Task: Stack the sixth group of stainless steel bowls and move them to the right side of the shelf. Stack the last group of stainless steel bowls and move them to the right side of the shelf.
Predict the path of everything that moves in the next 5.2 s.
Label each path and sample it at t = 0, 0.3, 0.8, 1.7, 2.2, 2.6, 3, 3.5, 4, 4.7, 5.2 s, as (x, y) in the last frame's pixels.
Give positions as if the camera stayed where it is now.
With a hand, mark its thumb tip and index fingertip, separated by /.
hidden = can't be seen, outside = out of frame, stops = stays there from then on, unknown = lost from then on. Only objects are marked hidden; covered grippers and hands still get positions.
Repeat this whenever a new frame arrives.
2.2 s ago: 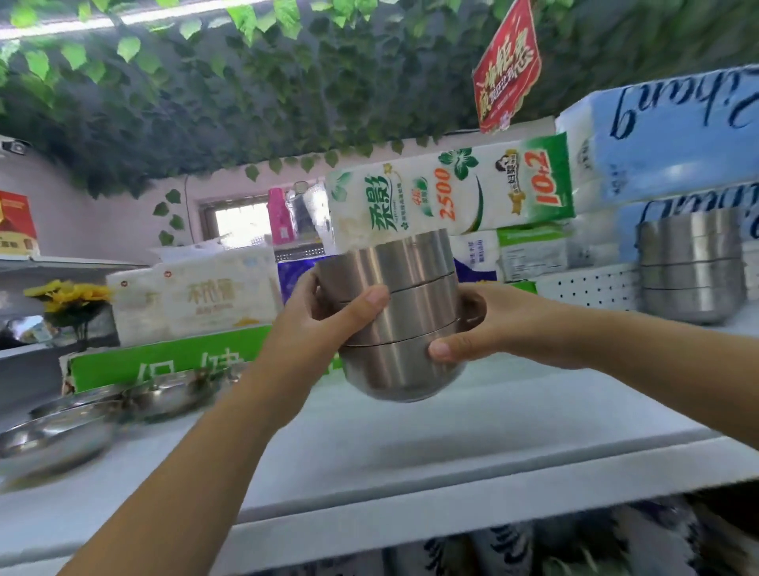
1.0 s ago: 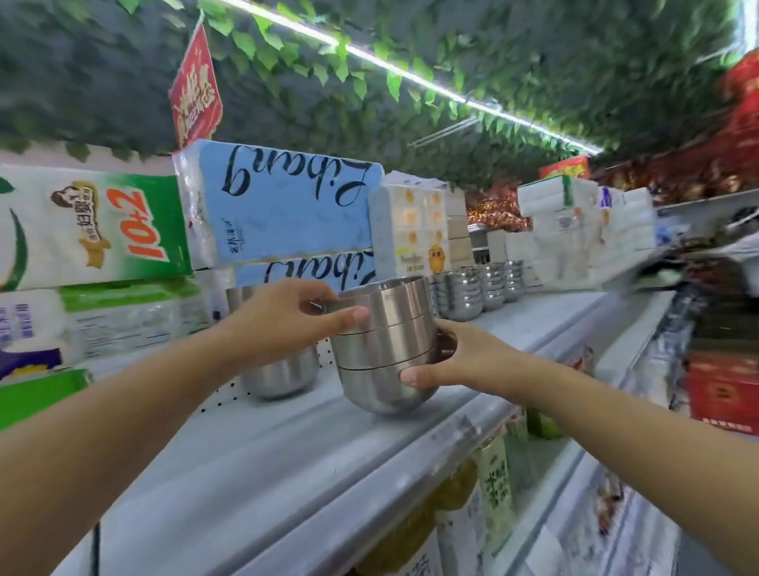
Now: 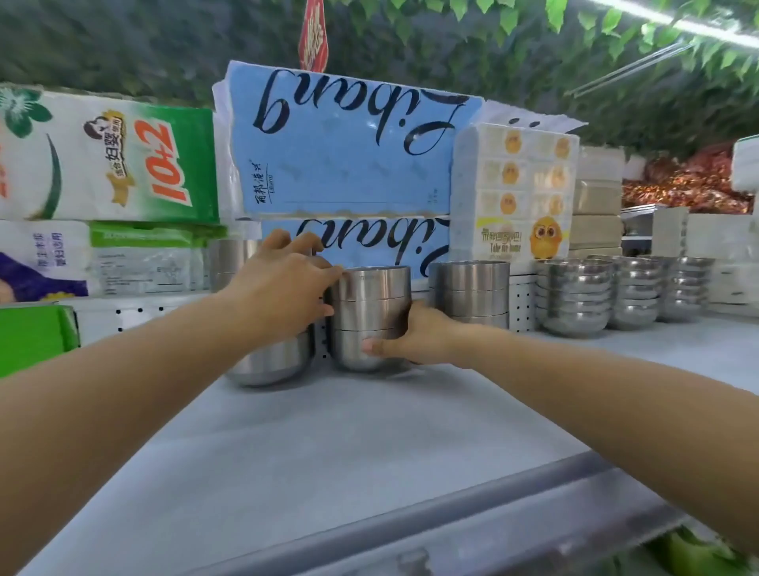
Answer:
stack of three large steel bowls: (370, 318) (371, 316) (377, 315) (161, 363) hidden hidden hidden hidden hidden hidden hidden
left hand: (340, 301)/(345, 265) (337, 301)/(343, 263) (350, 308)/(360, 254) outside unknown
right hand: (360, 348)/(385, 317) (363, 345)/(387, 318) (372, 346)/(402, 331) outside unknown

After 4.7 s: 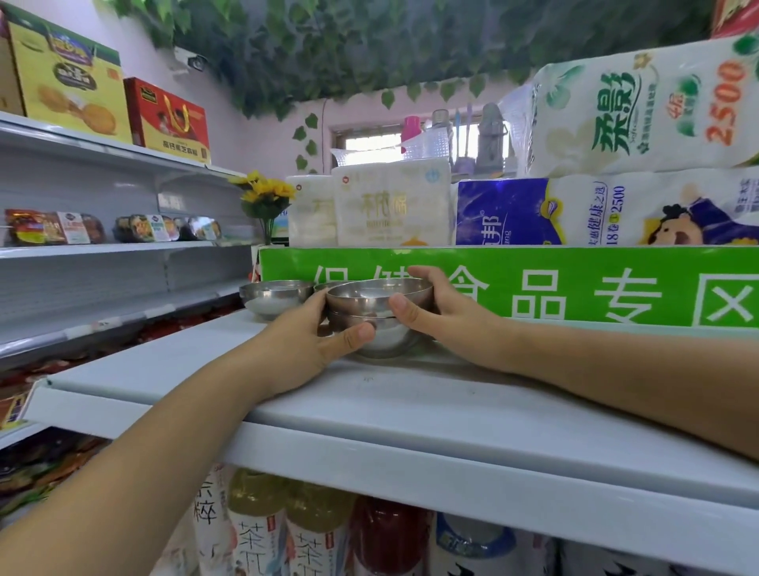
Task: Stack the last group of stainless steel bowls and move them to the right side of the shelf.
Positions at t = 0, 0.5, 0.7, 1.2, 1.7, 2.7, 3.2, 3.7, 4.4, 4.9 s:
small steel bowl: (379, 336) (418, 323) (436, 305) (444, 295) (457, 304) (466, 306) (448, 313) (450, 311) (435, 313) (415, 306)
small steel bowl: (379, 300) (403, 296) (418, 292) (418, 289) (418, 292) (414, 292) (404, 292) stops
small steel bowl: (349, 296) (349, 296) (348, 299) (366, 246) (421, 266) (412, 271) (402, 272) stops
small steel bowl: (275, 298) (275, 298) (275, 298) (275, 298) (275, 298) (295, 296) (301, 297) (382, 225) (414, 255) (411, 253)
left hand: (372, 330)/(358, 317) (391, 322)/(382, 304) (357, 300)/(348, 274) (371, 236)/(373, 241) (403, 266)/(409, 262) (295, 279)/(274, 276) (291, 295)/(282, 293) (342, 231)/(335, 221) (402, 262)/(364, 231) (394, 267)/(372, 241)
right hand: (390, 298)/(404, 267) (404, 307)/(426, 264) (415, 302)/(440, 265) (414, 300)/(449, 254) (411, 300)/(456, 243) (412, 297)/(458, 250) (407, 303)/(444, 251) (414, 304)/(442, 248) (407, 305)/(441, 261) (412, 308)/(442, 261)

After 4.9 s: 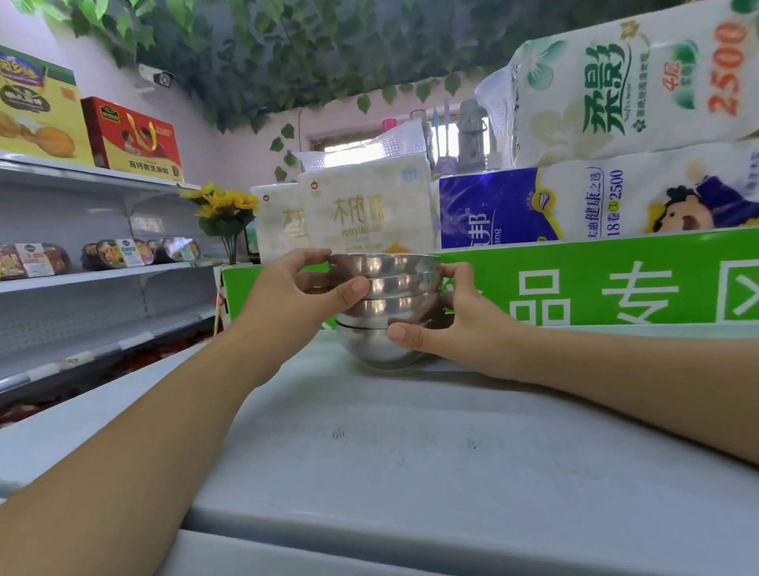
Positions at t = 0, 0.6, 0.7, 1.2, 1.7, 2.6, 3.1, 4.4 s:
small steel bowl: (384, 346) (418, 334) (441, 335) outside hidden hidden hidden hidden
small steel bowl: (384, 310) (420, 296) (443, 293) outside hidden hidden hidden hidden
small steel bowl: (384, 287) (421, 270) (444, 262) outside hidden hidden hidden hidden
small steel bowl: (384, 265) (363, 216) (376, 206) hidden hidden hidden hidden hidden
left hand: (366, 283)/(340, 253) (397, 268)/(375, 230) (417, 261)/(394, 224) outside/(659, 145) unknown
right hand: (391, 332)/(425, 270) (429, 328)/(467, 248) (456, 324)/(496, 235) outside unknown

